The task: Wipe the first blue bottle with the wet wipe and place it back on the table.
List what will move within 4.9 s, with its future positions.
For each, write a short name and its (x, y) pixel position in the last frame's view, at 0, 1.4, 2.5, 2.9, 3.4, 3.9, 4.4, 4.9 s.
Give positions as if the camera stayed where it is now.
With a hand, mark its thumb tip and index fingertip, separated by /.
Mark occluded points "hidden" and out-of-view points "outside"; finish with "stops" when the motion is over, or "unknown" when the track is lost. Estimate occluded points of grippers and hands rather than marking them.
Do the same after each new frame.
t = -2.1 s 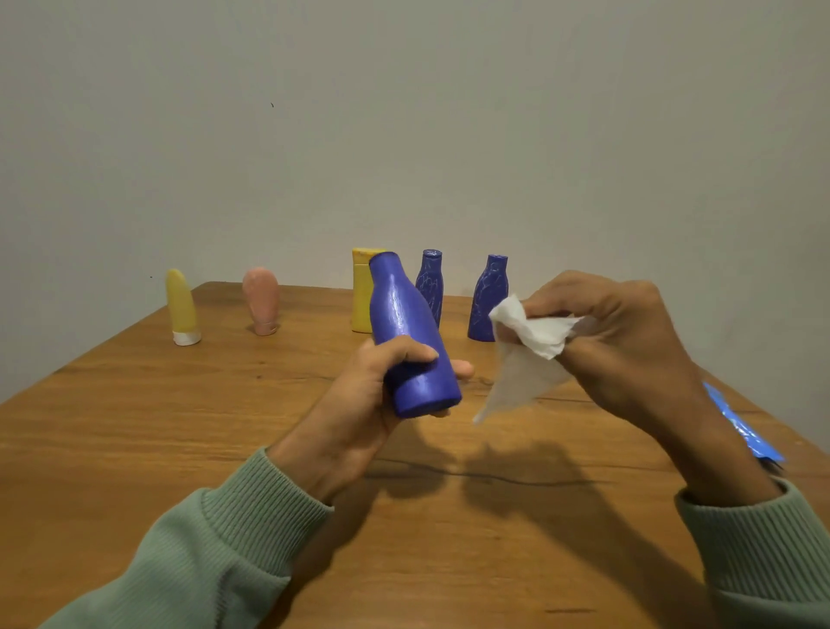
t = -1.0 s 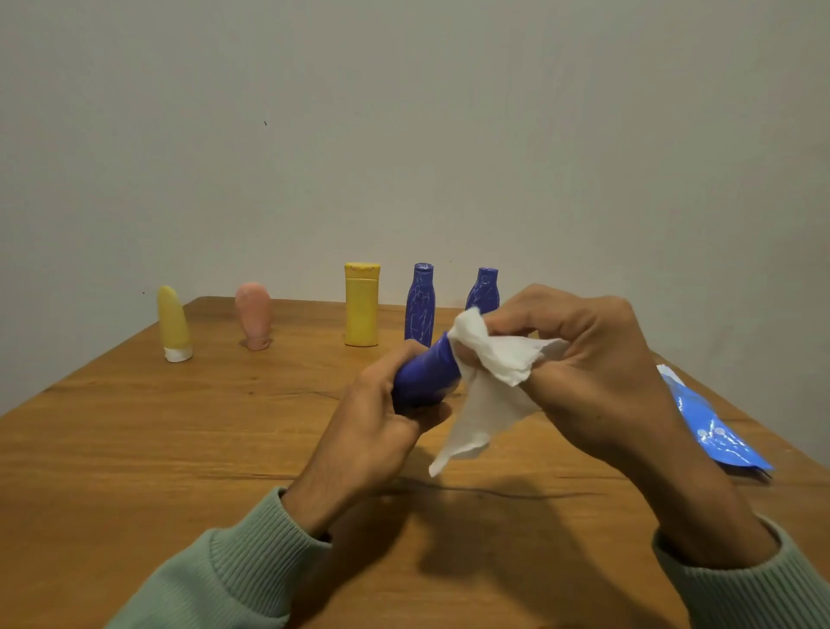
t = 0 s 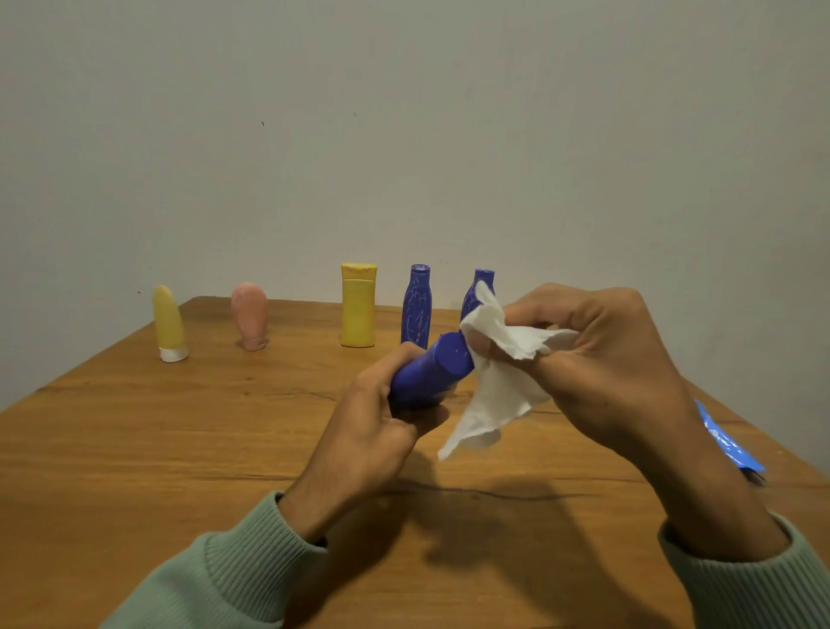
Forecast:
blue bottle with flat cap: (423, 381) (418, 385) (424, 388) (417, 385) (422, 398) (427, 394) (424, 399) (431, 406)
white wet wipe: (501, 367) (487, 379) (519, 359) (491, 370) (462, 368) (504, 347) (459, 365) (488, 353)
left hand: (441, 420)/(451, 365) (440, 420)/(453, 361) (438, 424)/(450, 381) (456, 421)/(452, 371) (459, 424)/(448, 369) (465, 416)/(446, 374) (454, 419)/(441, 378) (482, 432)/(466, 385)
right hand: (476, 344)/(471, 318) (474, 372)/(470, 326) (493, 325)/(487, 333) (496, 359)/(467, 315) (459, 373)/(443, 322) (511, 331)/(488, 298) (464, 372)/(466, 329) (476, 327)/(467, 306)

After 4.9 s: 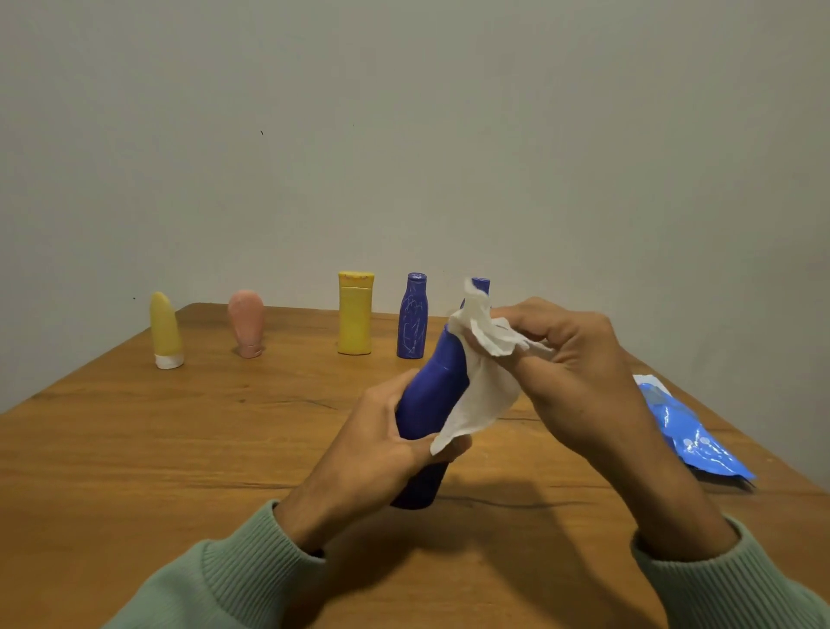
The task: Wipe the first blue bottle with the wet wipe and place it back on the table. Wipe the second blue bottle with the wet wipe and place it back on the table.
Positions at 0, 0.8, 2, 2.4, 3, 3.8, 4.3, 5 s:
blue bottle with flat cap: (429, 414) (432, 420) (532, 351) (560, 376) stops
white wet wipe: (485, 362) (448, 409) (592, 364) (618, 380) (615, 380) (499, 378) (471, 386) (471, 380)
left hand: (479, 440)/(463, 393) (464, 427)/(465, 396) (559, 370)/(546, 344) (581, 396)/(574, 363) (579, 399)/(565, 359) (476, 351)/(463, 340) (475, 353)/(466, 326) (488, 348)/(473, 325)
right hand: (473, 337)/(465, 315) (452, 398)/(421, 368) (590, 334)/(585, 338) (608, 344)/(608, 347) (604, 342)/(604, 346) (499, 353)/(482, 341) (468, 376)/(456, 359) (474, 367)/(457, 348)

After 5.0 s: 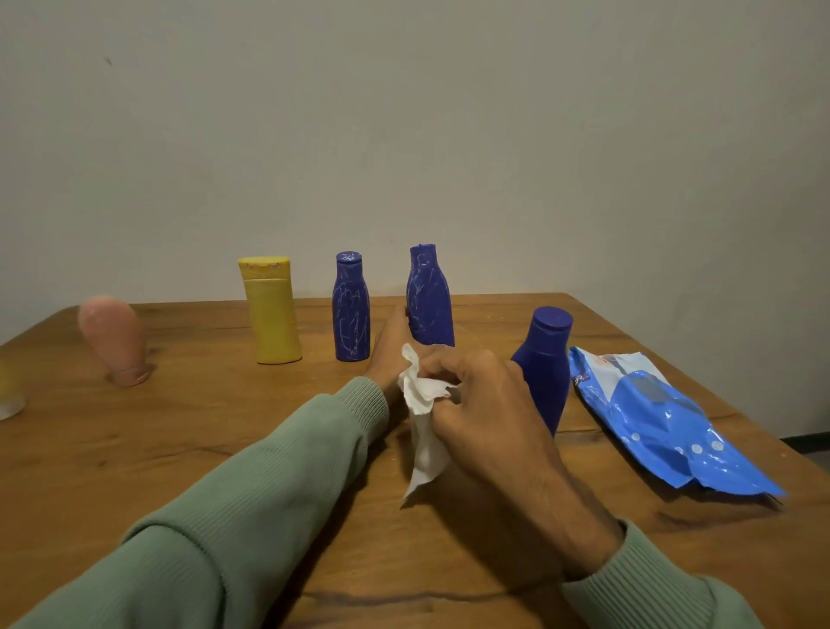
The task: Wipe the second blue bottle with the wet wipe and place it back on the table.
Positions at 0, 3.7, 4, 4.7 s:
blue bottle with white label: (429, 300) (320, 398) (327, 413) (336, 436)
white wet wipe: (423, 409) (311, 603) (372, 503) (397, 470)
left hand: (448, 344)/(428, 315) (227, 412)/(359, 431) (225, 410)/(358, 411) (247, 427)/(398, 430)
right hand: (426, 390)/(401, 364) (302, 576)/(238, 546) (380, 486)/(326, 433) (399, 440)/(358, 399)

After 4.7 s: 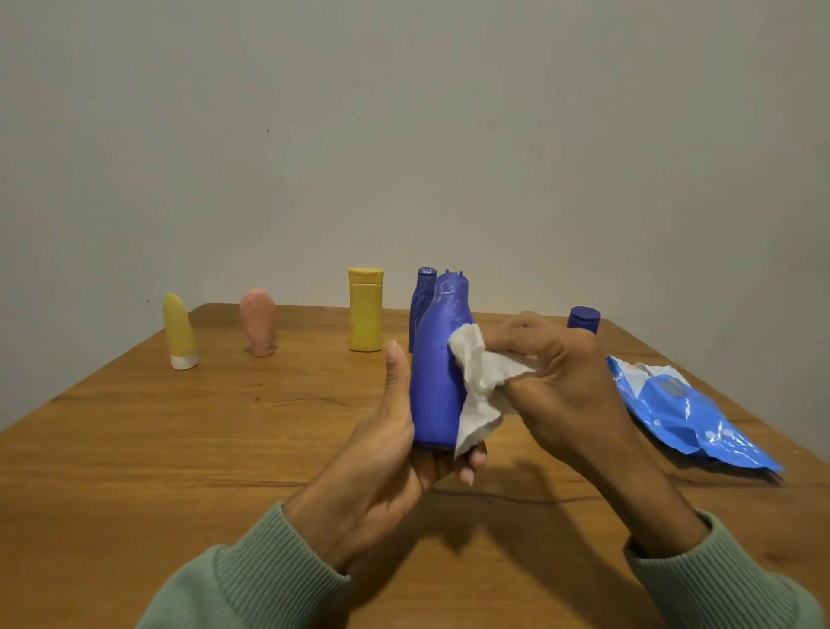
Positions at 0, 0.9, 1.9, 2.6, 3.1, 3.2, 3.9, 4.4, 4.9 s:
blue bottle with white label: (442, 362) (460, 372) (465, 384) (466, 391) (467, 394) (466, 390) (467, 377) (474, 386) (460, 373)
white wet wipe: (481, 380) (475, 388) (503, 354) (495, 343) (494, 353) (494, 355) (521, 334) (533, 329) (514, 348)
left hand: (400, 344)/(476, 370) (427, 355)/(500, 405) (446, 362)/(490, 424) (463, 384)/(469, 426) (450, 370)/(476, 417) (446, 367)/(485, 418) (436, 349)/(517, 421) (449, 358)/(511, 429) (432, 347)/(510, 412)
right hand: (481, 366)/(462, 333) (479, 376)/(448, 342) (522, 347)/(488, 309) (507, 348)/(500, 310) (505, 350)/(482, 311) (508, 351)/(478, 311) (511, 325)/(504, 296) (531, 321)/(519, 281) (500, 348)/(490, 313)

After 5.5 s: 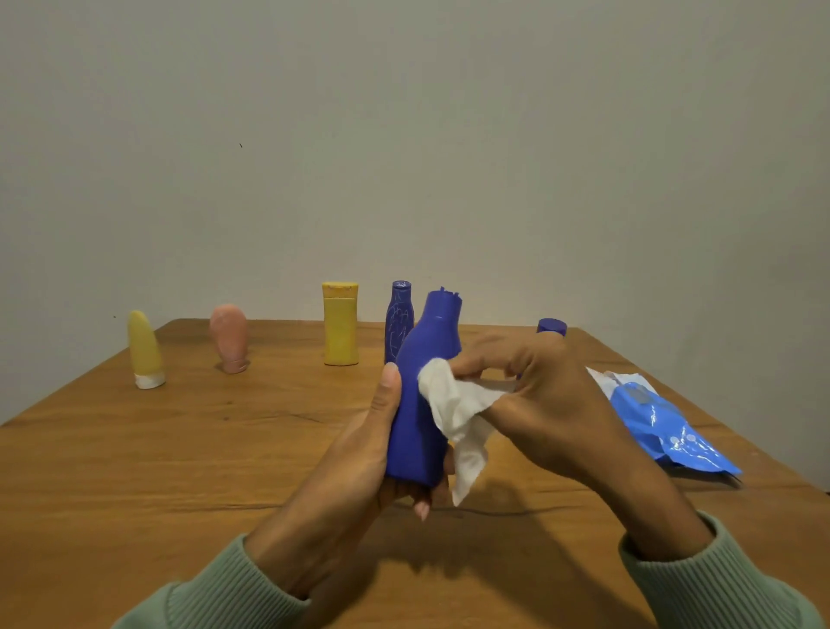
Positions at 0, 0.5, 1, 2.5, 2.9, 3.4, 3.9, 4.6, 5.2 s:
blue bottle with white label: (425, 390) (438, 401) (427, 387) (404, 382) (415, 389) (435, 408) (415, 386) (417, 388) (405, 383)
white wet wipe: (459, 412) (483, 369) (480, 370) (424, 426) (436, 413) (448, 392) (421, 434) (402, 437) (430, 449)
left hand: (405, 370)/(461, 417) (418, 384)/(455, 440) (402, 375)/(454, 423) (376, 368)/(427, 394) (391, 376)/(442, 402) (407, 390)/(460, 434) (368, 362)/(453, 407) (392, 391)/(445, 432) (369, 358)/(448, 389)
right hand: (460, 391)/(436, 363) (487, 353)/(468, 322) (477, 350)/(468, 324) (423, 414)/(401, 386) (438, 398)/(419, 366) (467, 385)/(437, 349) (419, 426)/(394, 389) (404, 445)/(382, 408) (427, 433)/(403, 413)

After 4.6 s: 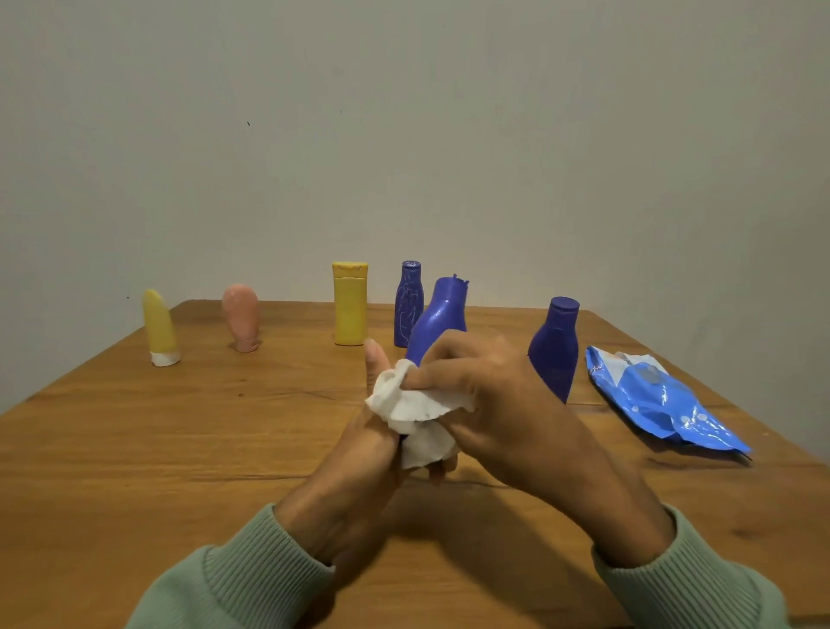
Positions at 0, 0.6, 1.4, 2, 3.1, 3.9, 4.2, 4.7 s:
blue bottle with white label: (429, 362) (418, 357) (419, 358) (434, 357) (398, 374) (421, 388) (435, 393) (410, 366)
white wet wipe: (415, 409) (443, 420) (444, 438) (450, 419) (441, 443) (421, 422) (433, 388) (421, 423)
left hand: (405, 365)/(457, 405) (383, 332)/(460, 364) (380, 339)/(455, 384) (445, 377)/(463, 377) (352, 328)/(446, 361) (356, 330)/(464, 365) (364, 341)/(464, 358) (342, 320)/(452, 354)
right hand: (418, 417)/(395, 381) (440, 405)/(416, 386) (441, 417)/(411, 401) (439, 400)/(421, 371) (422, 428)/(398, 403) (419, 413)/(386, 373) (432, 392)/(422, 348) (422, 414)/(390, 381)

